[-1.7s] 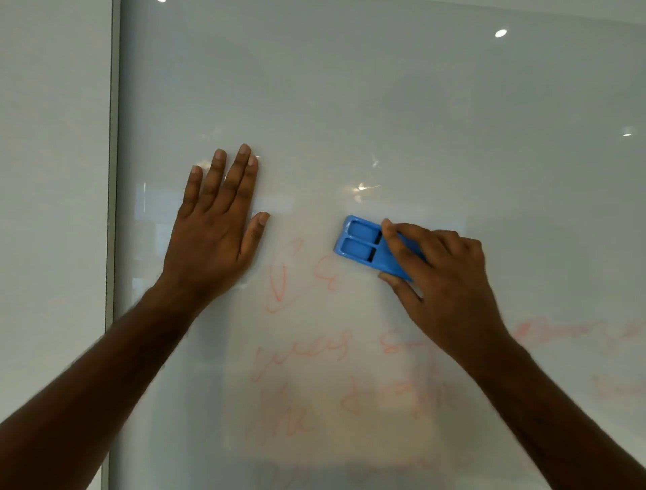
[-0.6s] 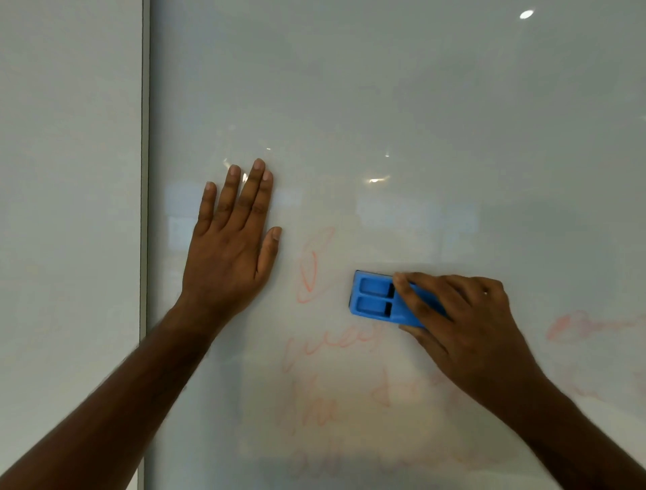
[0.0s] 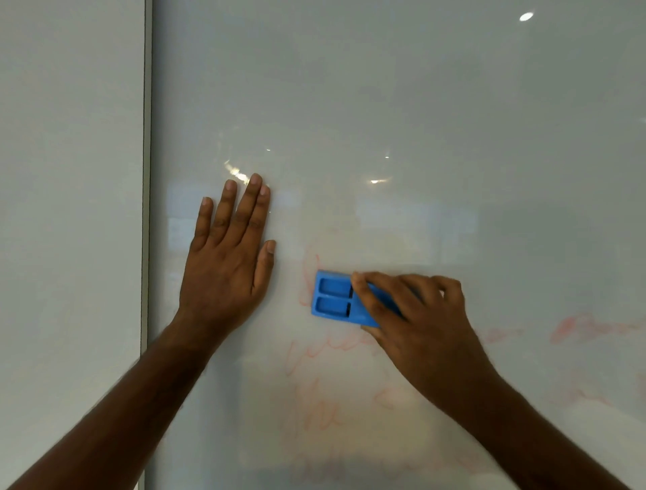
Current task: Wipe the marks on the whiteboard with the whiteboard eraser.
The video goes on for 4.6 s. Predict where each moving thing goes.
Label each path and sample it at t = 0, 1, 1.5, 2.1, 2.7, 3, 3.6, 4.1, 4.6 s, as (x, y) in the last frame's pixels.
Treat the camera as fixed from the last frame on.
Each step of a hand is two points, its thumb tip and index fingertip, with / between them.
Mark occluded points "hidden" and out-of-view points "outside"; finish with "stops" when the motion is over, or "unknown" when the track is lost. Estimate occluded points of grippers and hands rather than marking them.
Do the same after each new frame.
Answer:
blue whiteboard eraser: (356, 299) (383, 279) (341, 323) (300, 332) (320, 313) (322, 371) (303, 360) (376, 282) (433, 322)
left hand: (264, 237)/(254, 187) (256, 248)/(249, 198) (252, 252)/(246, 203) (250, 254)/(243, 206) (248, 255)/(243, 209) (248, 256)/(242, 209) (246, 258)/(240, 210) (245, 260)/(239, 212) (247, 270)/(237, 221)
right hand: (376, 317)/(371, 274) (396, 293)/(395, 245) (352, 333)/(341, 295) (320, 339)/(295, 305) (335, 326)/(320, 284) (357, 368)/(323, 344) (338, 366)/(304, 336) (388, 302)/(385, 252) (444, 334)/(437, 291)

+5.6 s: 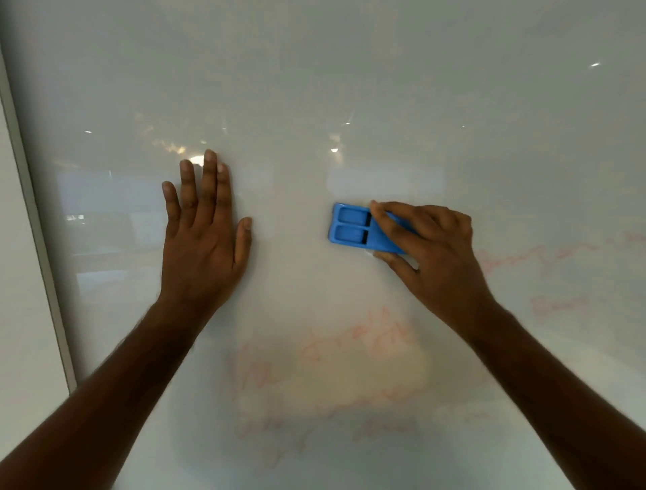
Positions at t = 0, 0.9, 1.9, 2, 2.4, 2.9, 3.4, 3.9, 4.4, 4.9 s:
blue whiteboard eraser: (371, 228) (399, 256) (461, 281) (470, 284) (497, 199) (538, 254) (521, 245) (575, 205) (582, 267) (575, 253)
left hand: (243, 217)/(216, 167) (295, 231)/(277, 181) (346, 241)/(316, 189) (353, 239)/(322, 186) (380, 211)/(352, 158) (394, 212)/(366, 160) (436, 204)/(411, 153) (451, 212)/(422, 162) (458, 215)/(428, 165) (460, 216)/(432, 168)
right hand: (381, 253)/(379, 209) (408, 276)/(407, 233) (469, 297)/(464, 258) (482, 292)/(477, 254) (506, 223)/(512, 177) (551, 268)/(546, 232) (535, 270)/(537, 229) (587, 225)/(597, 184) (601, 277)/(599, 240) (587, 272)/(593, 232)

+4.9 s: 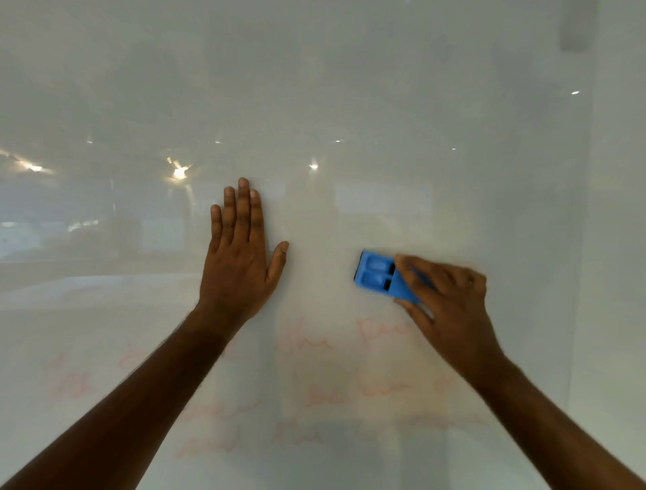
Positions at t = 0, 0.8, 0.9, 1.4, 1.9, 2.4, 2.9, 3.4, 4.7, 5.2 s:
blue whiteboard eraser: (394, 277) (437, 276) (446, 293) (474, 258) (473, 292) (460, 326) (409, 332) (382, 299) (321, 298) (327, 311)
left hand: (279, 237)/(246, 190) (286, 248)/(254, 200) (286, 248)/(254, 200) (286, 250)/(255, 201) (285, 250)/(255, 201) (284, 253)/(256, 204) (283, 253)/(255, 206) (286, 253)/(256, 206) (220, 251)/(203, 204) (174, 227)/(164, 180)
right hand: (405, 296)/(407, 257) (448, 297)/(454, 260) (460, 312)/(467, 275) (475, 278)/(493, 243) (468, 309)/(489, 277) (466, 350)/(477, 315) (422, 353)/(428, 318) (389, 318)/(397, 281) (323, 322)/(322, 283) (332, 331)/(335, 288)

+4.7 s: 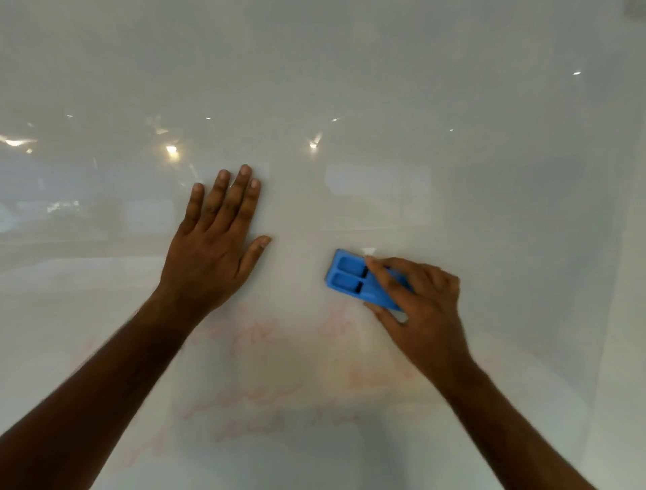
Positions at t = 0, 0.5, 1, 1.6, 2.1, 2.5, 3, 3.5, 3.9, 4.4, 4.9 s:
blue whiteboard eraser: (366, 280) (373, 293) (361, 334) (277, 332) (263, 293) (272, 351) (216, 322) (227, 302) (198, 368) (134, 343) (138, 324)
left hand: (260, 230)/(242, 179) (211, 204)/(200, 151) (149, 208)/(128, 154) (142, 221)/(125, 168) (136, 231)/(116, 179) (135, 232)/(115, 180) (134, 233)/(114, 182) (135, 233)/(114, 182) (114, 249)/(109, 195) (100, 250)/(82, 196) (73, 247)/(36, 196)
right hand: (368, 304)/(369, 264) (377, 313)/(383, 269) (372, 348)/(368, 308) (293, 353)/(284, 317) (270, 314)/(269, 270) (288, 364)/(272, 329) (235, 347)/(218, 308) (237, 323)/(229, 281) (220, 378)/(198, 347) (152, 364)/(134, 328) (156, 342)/(138, 301)

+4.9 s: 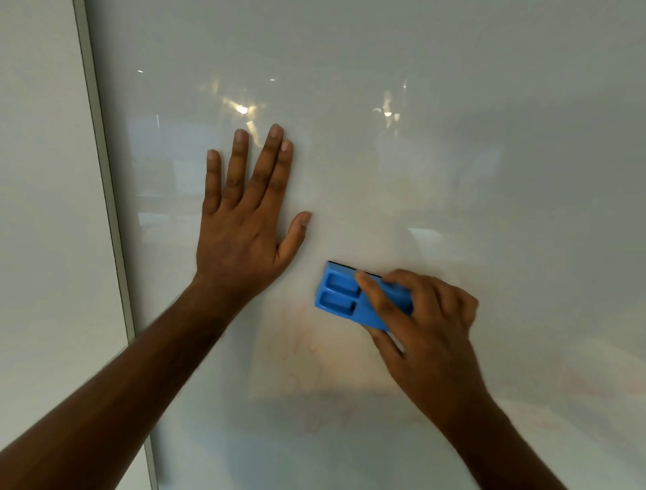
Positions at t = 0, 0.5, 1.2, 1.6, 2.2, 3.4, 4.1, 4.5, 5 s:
blue whiteboard eraser: (362, 297) (333, 363) (296, 371) (313, 318) (358, 357) (344, 403) (415, 404) (455, 339) (527, 369)
left hand: (299, 205)/(271, 143) (271, 222)/(253, 163) (254, 229)/(223, 169) (254, 234)/(220, 176) (250, 234)/(217, 178) (247, 238)/(217, 182) (245, 256)/(214, 205) (303, 264)/(277, 212) (365, 258)/(340, 206)
right hand: (377, 319)/(368, 272) (359, 370)/(332, 334) (329, 374)/(292, 348) (331, 329)/(314, 292) (374, 366)/(358, 332) (368, 407)/(340, 381) (438, 409)/(418, 379) (463, 359)/(458, 319) (536, 383)/(530, 345)

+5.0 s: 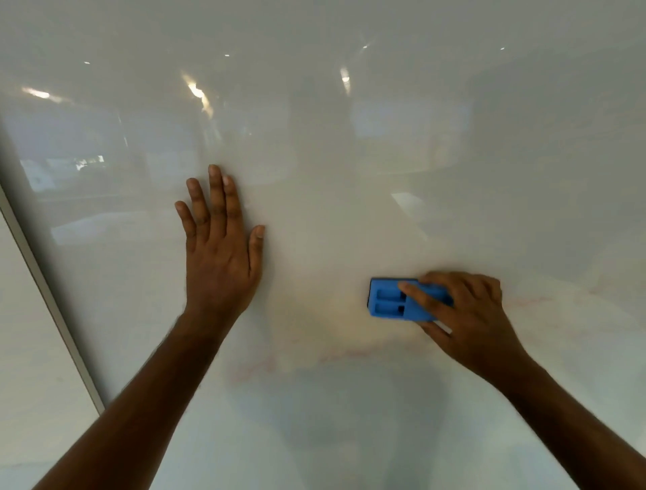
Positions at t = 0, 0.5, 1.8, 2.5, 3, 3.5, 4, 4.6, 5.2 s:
blue whiteboard eraser: (409, 300) (413, 331) (501, 280) (551, 271) (632, 261) (628, 295) (638, 272) outside (600, 328)
left hand: (252, 223)/(217, 179) (305, 214)/(273, 167) (405, 195)/(377, 141) (455, 202)/(427, 148) (469, 205)/(440, 154) (473, 210)/(445, 157) (482, 214)/(446, 157) stops
right hand: (420, 311)/(407, 279) (433, 338)/(415, 312) (510, 297)/(505, 262) (559, 294)/(563, 260) (627, 287)/outside (639, 307)/outside (639, 290)/outside (641, 303)/outside (590, 352)/(627, 318)

